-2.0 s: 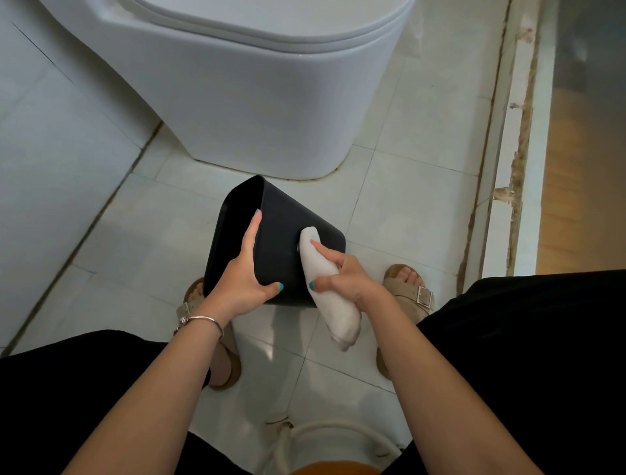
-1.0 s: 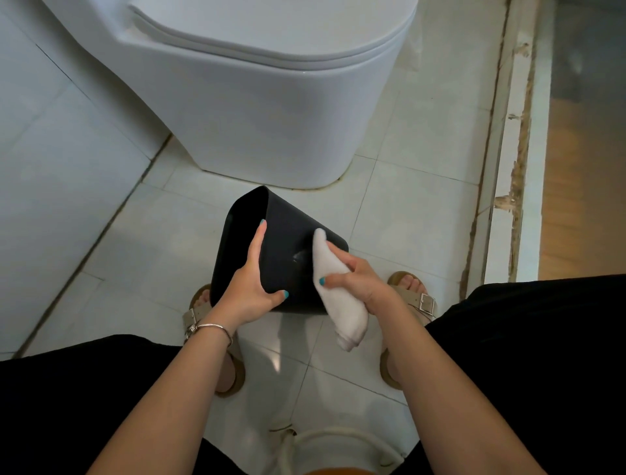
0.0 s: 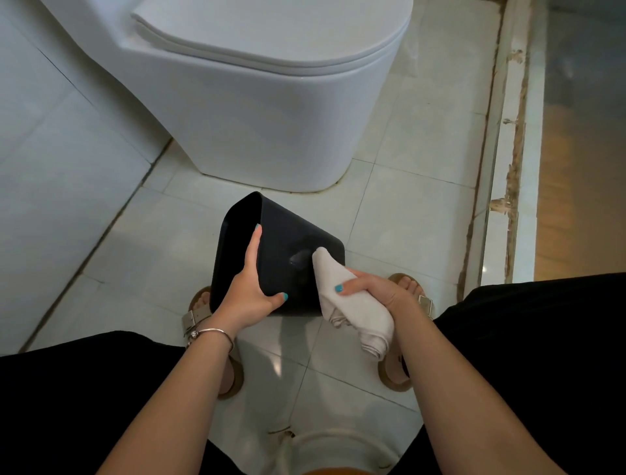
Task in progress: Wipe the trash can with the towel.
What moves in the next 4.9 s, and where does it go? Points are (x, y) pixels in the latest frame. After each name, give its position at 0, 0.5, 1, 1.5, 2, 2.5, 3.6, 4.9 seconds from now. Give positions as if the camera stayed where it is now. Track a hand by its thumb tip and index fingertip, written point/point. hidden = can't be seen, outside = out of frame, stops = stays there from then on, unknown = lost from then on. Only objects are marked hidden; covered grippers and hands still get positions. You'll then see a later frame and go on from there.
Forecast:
black trash can: (274, 258) (272, 258) (274, 255) (273, 255) (274, 253) (275, 251) (274, 249) (282, 242)
white towel: (352, 304) (337, 298) (323, 291) (334, 286) (337, 281) (334, 278) (328, 274) (346, 262)
left hand: (286, 294)/(257, 225) (286, 294)/(257, 225) (287, 293)/(262, 223) (289, 292)/(262, 221) (293, 291)/(267, 220) (293, 290)/(268, 218) (291, 289)/(267, 218) (308, 289)/(296, 213)
right hand: (339, 291)/(323, 276) (326, 290)/(320, 258) (305, 283)/(317, 246) (324, 264)/(334, 239) (328, 257)/(339, 235) (324, 254)/(337, 232) (319, 254)/(331, 229) (337, 238)/(350, 219)

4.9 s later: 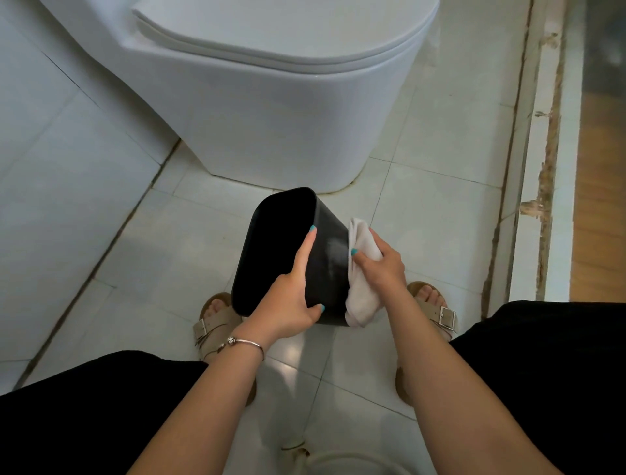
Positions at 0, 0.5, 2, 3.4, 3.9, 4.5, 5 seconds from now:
white towel: (363, 273) (351, 258) (346, 268) (319, 301) (355, 310) (362, 315) (347, 299)
left hand: (324, 306)/(311, 226) (324, 304)/(310, 225) (313, 300)/(291, 223) (310, 304)/(288, 223) (313, 302)/(298, 219) (307, 302)/(285, 220) (305, 300)/(287, 219)
right hand: (354, 248)/(368, 227) (339, 236)/(352, 209) (335, 241)/(348, 218) (307, 285)/(316, 247) (349, 288)/(364, 265) (356, 294)/(370, 273) (341, 278)/(353, 251)

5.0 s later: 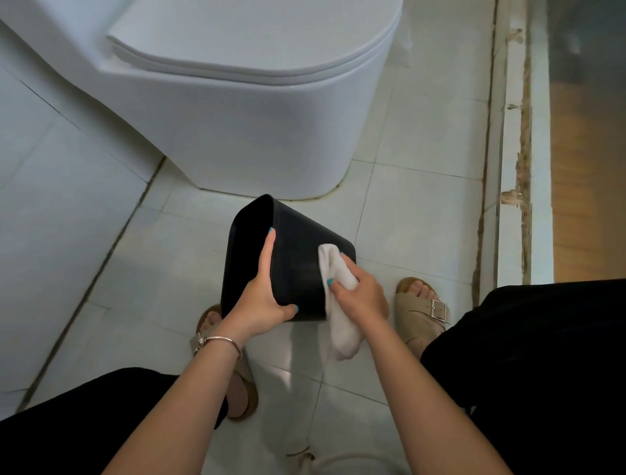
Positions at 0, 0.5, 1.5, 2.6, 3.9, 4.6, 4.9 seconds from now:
white towel: (339, 300) (336, 278) (345, 263) (348, 257) (307, 271) (304, 293) (340, 302)
left hand: (297, 304)/(272, 226) (318, 299)/(300, 220) (302, 302)/(273, 225) (302, 301)/(275, 221) (301, 300)/(273, 223) (291, 300)/(263, 223) (290, 299)/(262, 221)
right hand: (332, 280)/(341, 253) (322, 257)/(330, 225) (332, 242)/(340, 221) (340, 235)/(346, 217) (296, 252)/(301, 219) (294, 279)/(298, 245) (333, 285)/(341, 257)

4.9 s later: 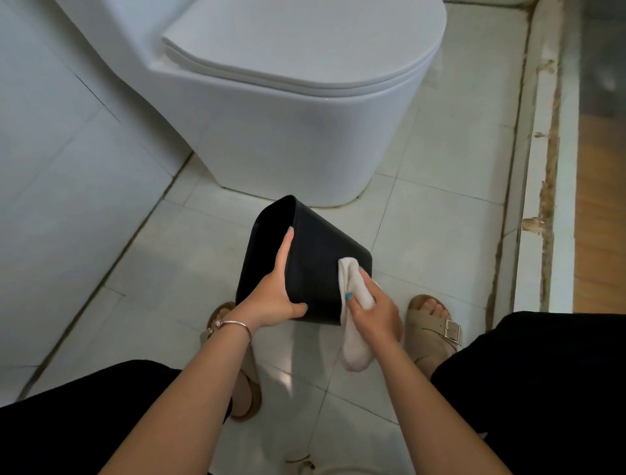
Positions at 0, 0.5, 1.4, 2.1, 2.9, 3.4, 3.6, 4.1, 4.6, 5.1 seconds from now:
black trash can: (301, 263) (306, 264) (308, 288) (319, 283) (307, 289) (304, 288) (305, 289) (301, 296) (294, 281) (295, 282)
white towel: (355, 312) (375, 307) (342, 324) (348, 326) (336, 327) (361, 331) (349, 333) (346, 338) (362, 336) (367, 332)
left hand: (308, 304)/(289, 224) (315, 307)/(304, 226) (281, 328)/(297, 262) (352, 263)/(351, 198) (326, 258)/(326, 220) (312, 275)/(306, 230) (314, 282)/(309, 236) (320, 275)/(276, 222) (306, 277)/(274, 218) (308, 293)/(276, 223)
right hand: (349, 294)/(359, 267) (376, 286)/(390, 268) (337, 299)/(351, 267) (339, 306)/(354, 273) (326, 311)/(336, 276) (353, 312)/(366, 279) (337, 316)/(347, 281) (336, 323)/(347, 286) (355, 319)/(373, 286) (365, 314)/(392, 286)

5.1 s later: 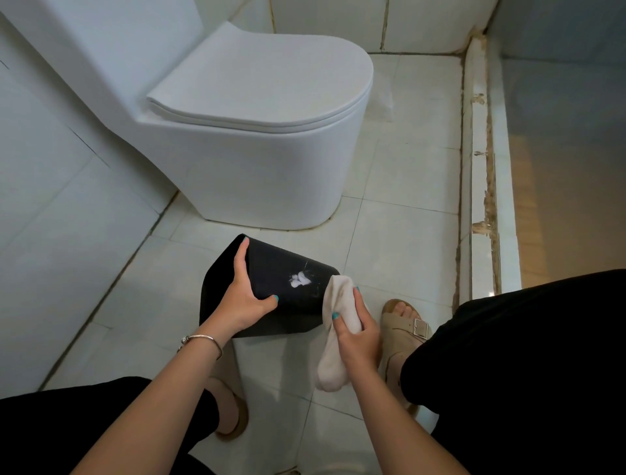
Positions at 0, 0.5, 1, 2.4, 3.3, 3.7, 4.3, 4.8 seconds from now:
black trash can: (266, 287) (260, 290) (265, 280) (262, 277) stops
white towel: (337, 331) (335, 319) (344, 312) (336, 314) (328, 312) (319, 315) stops
left hand: (278, 296)/(246, 237) (274, 306)/(233, 243) (281, 291)/(253, 226) (280, 308)/(257, 234) (275, 307)/(249, 235) (274, 304)/(245, 235) (273, 303)/(244, 234) (270, 302)/(240, 234)
right hand: (334, 314)/(356, 288) (335, 304)/(358, 280) (344, 299)/(373, 275) (328, 282)/(336, 266) (314, 285)/(318, 262) (306, 289)/(308, 264) (309, 292)/(312, 267) (304, 290)/(302, 265)

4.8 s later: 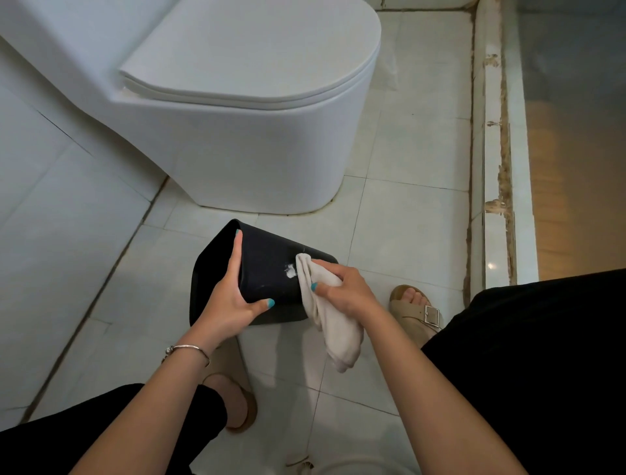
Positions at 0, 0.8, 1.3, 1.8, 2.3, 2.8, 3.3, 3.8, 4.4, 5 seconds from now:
white towel: (330, 311) (316, 316) (309, 321) (311, 323) (307, 329) (315, 270) (304, 259) (289, 253) (277, 251) (274, 251)
right hand: (310, 285)/(306, 258) (298, 287)/(295, 259) (290, 291)/(288, 261) (289, 293)/(291, 263) (280, 303)/(278, 268) (312, 251)/(320, 221) (292, 251)/(313, 225) (287, 250)/(298, 221) (273, 252)/(284, 220) (272, 255)/(281, 222)

